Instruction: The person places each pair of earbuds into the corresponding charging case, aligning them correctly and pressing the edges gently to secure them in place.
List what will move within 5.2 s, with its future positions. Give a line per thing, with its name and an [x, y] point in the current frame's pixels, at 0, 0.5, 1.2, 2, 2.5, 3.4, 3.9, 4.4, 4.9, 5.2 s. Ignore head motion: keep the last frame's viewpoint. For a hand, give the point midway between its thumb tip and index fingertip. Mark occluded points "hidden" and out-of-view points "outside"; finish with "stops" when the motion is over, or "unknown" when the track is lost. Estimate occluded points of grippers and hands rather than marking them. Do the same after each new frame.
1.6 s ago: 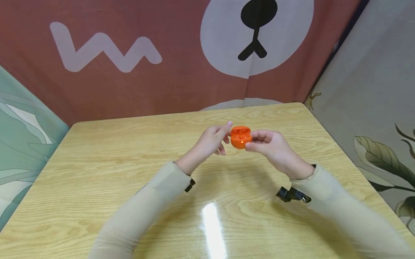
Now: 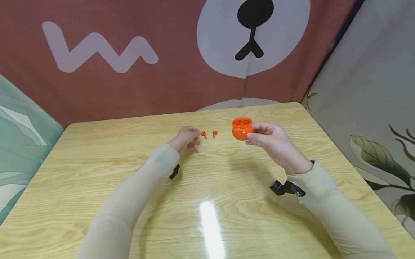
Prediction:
orange charging case: [243, 130] [244, 130] [245, 130] [244, 131] [243, 132] [241, 134] [240, 135] [237, 136] stops
orange earbud: [204, 135] [204, 135] [203, 137] [202, 139] [202, 140] [207, 142] [208, 142] [212, 137] [221, 135] [227, 132]
left hand: [202, 132] [205, 130] [209, 134] [204, 133] [207, 136] [210, 136] [211, 136] [215, 131] [224, 129] [230, 126]
right hand: [248, 133] [249, 132] [250, 132] [250, 134] [248, 134] [247, 137] [247, 138] [243, 139] stops

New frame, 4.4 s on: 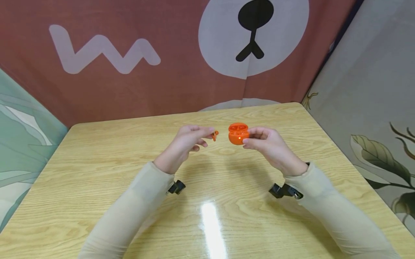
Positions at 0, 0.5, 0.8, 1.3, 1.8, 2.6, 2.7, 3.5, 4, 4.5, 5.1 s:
orange earbud: [213, 136] [222, 133] [228, 130] [234, 130] [235, 131] [235, 132] [235, 132] [233, 131] [234, 130] stops
left hand: [216, 131] [225, 128] [231, 126] [237, 124] [237, 125] [238, 128] [238, 129] [236, 131] [227, 129] [216, 128] [212, 129]

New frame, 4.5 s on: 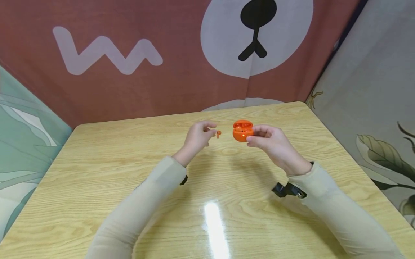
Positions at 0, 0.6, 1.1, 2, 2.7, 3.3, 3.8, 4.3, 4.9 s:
orange earbud: [219, 134] [219, 134] [219, 134] hidden [222, 131] [222, 122] [224, 121] [235, 121] [243, 125]
left hand: [219, 128] [214, 129] [218, 131] [224, 134] [224, 134] [225, 127] [228, 127] [238, 127] [244, 129]

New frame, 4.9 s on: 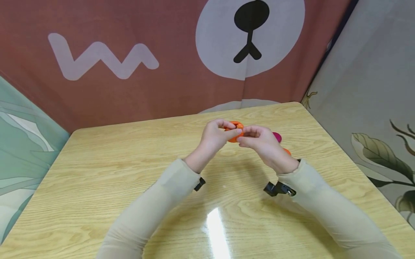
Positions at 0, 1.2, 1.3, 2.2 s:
orange charging case: [235, 133] [236, 132] [237, 132] [245, 128]
left hand: [240, 131] [233, 122] [233, 123] [243, 125]
right hand: [240, 136] [242, 134] [243, 134] [250, 129]

